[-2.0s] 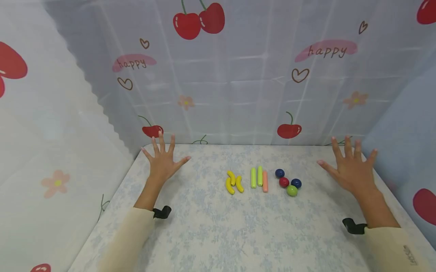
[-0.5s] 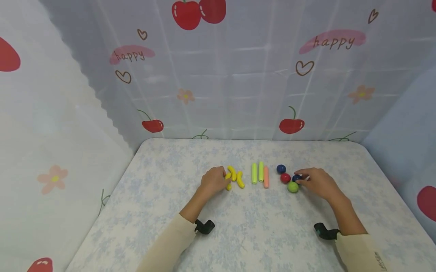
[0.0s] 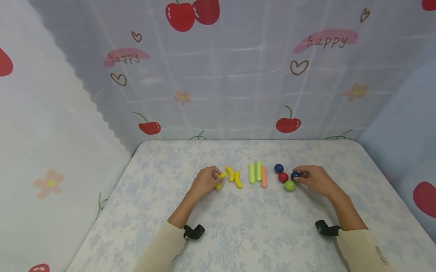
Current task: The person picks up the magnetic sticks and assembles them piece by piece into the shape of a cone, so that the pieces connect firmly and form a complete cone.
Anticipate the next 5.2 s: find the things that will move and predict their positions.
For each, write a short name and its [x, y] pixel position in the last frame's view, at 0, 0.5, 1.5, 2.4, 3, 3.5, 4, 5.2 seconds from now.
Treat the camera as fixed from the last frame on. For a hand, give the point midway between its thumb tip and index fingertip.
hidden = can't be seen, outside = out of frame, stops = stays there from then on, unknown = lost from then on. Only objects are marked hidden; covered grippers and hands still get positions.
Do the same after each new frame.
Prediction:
curved yellow magnetic stick: [220, 181] [224, 188] [233, 201] [233, 208] stops
dark blue magnetic ball: [296, 176] [285, 173] [246, 185] [241, 192] [238, 192] stops
left hand: [224, 178] [229, 184] [238, 197] [241, 200] [239, 199] stops
right hand: [295, 175] [286, 174] [247, 186] [241, 192] [246, 180] [241, 179] [239, 181] [242, 178]

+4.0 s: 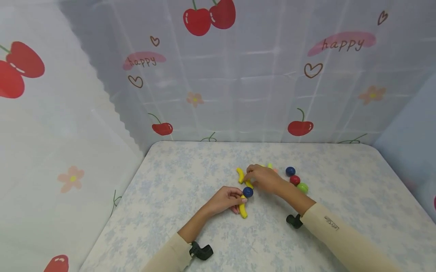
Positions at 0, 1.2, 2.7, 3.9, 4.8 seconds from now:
curved yellow magnetic stick: [243, 209] [242, 208] [244, 208] [251, 228] [251, 227]
curved yellow magnetic stick: [249, 183] [250, 180] [258, 187] [251, 201] [252, 199]
dark blue magnetic ball: [248, 192] [247, 192] [245, 191] [243, 211] [243, 211]
right hand: [250, 183] [253, 180] [260, 189] [254, 200] [292, 181]

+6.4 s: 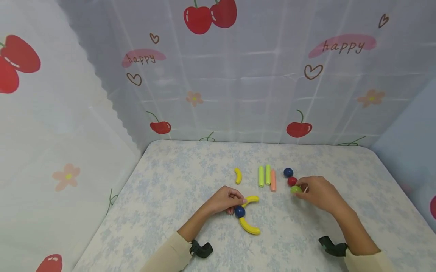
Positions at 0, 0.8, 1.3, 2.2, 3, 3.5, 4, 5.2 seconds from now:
curved yellow magnetic stick: [249, 228] [248, 228] [249, 229] [256, 234] stops
curved yellow magnetic stick: [249, 199] [249, 199] [250, 199] [241, 208] [238, 210] stops
curved yellow magnetic stick: [238, 175] [238, 175] [238, 175] [238, 175] [238, 175] [238, 175] [238, 176] [250, 181]
dark blue magnetic ball: [240, 212] [240, 212] [240, 212] [241, 224] stops
green magnetic ball: [296, 190] [271, 196] [264, 201] [254, 200] [250, 200] stops
right hand: [297, 193] [272, 197] [265, 202] [256, 200] [250, 178] [241, 170] [239, 173] [249, 183]

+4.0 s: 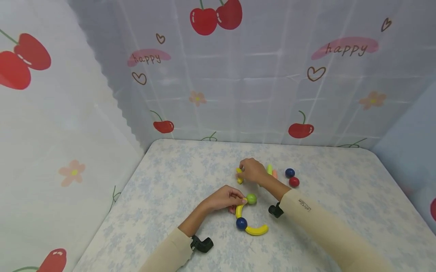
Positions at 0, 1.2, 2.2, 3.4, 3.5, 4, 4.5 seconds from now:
curved yellow magnetic stick: [257, 231] [257, 231] [258, 226] [270, 227] stops
curved yellow magnetic stick: [239, 209] [239, 209] [238, 206] [244, 216] [244, 216] [244, 216] [243, 225]
curved yellow magnetic stick: [240, 175] [252, 181] [263, 200] [262, 201] [262, 201] [263, 202] [254, 202]
dark blue magnetic ball: [242, 224] [242, 224] [242, 220] [254, 229] [254, 229] [254, 229] [257, 233]
green magnetic ball: [251, 199] [251, 199] [249, 195] [248, 201] [248, 201] [248, 202] [241, 207]
left hand: [248, 202] [248, 202] [246, 199] [243, 200] [245, 195] [260, 197] [252, 202]
right hand: [241, 172] [251, 182] [261, 198] [268, 199] [271, 202] [279, 224] [274, 222]

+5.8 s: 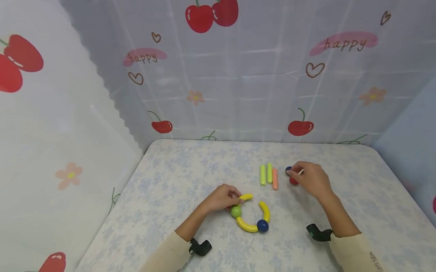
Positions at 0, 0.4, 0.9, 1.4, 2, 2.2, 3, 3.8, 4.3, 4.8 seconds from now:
red magnetic ball: [294, 181] [294, 181] [294, 179] [278, 181] [257, 195] [256, 195] [253, 196] stops
right hand: [291, 174] [293, 178] [293, 182] [277, 182] [257, 195] [255, 196] [262, 207] [264, 205] stops

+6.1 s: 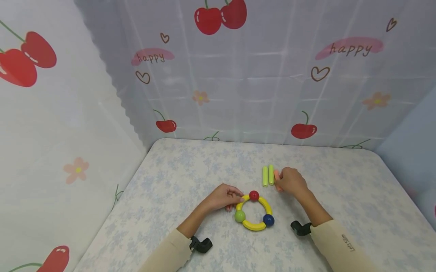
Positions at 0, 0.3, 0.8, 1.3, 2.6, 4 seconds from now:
curved yellow magnetic stick: [266, 205] [266, 205] [266, 205] [266, 205] [266, 205] [266, 214]
curved yellow magnetic stick: [253, 227] [253, 227] [253, 227] [253, 227] [253, 227] [240, 214]
curved yellow magnetic stick: [242, 202] [242, 201] [242, 201] [242, 201] [242, 201] [251, 194]
dark blue magnetic ball: [268, 220] [268, 220] [268, 220] [268, 220] [268, 220] [254, 222]
green magnetic ball: [240, 216] [240, 216] [240, 216] [240, 216] [240, 216] [238, 199]
red magnetic ball: [254, 196] [254, 196] [254, 196] [254, 196] [254, 196] [264, 199]
straight pink magnetic stick: [277, 178] [277, 176] [274, 176] [267, 175] [256, 184] [268, 189]
right hand: [280, 184] [281, 183] [277, 181] [269, 178] [257, 186] [268, 197]

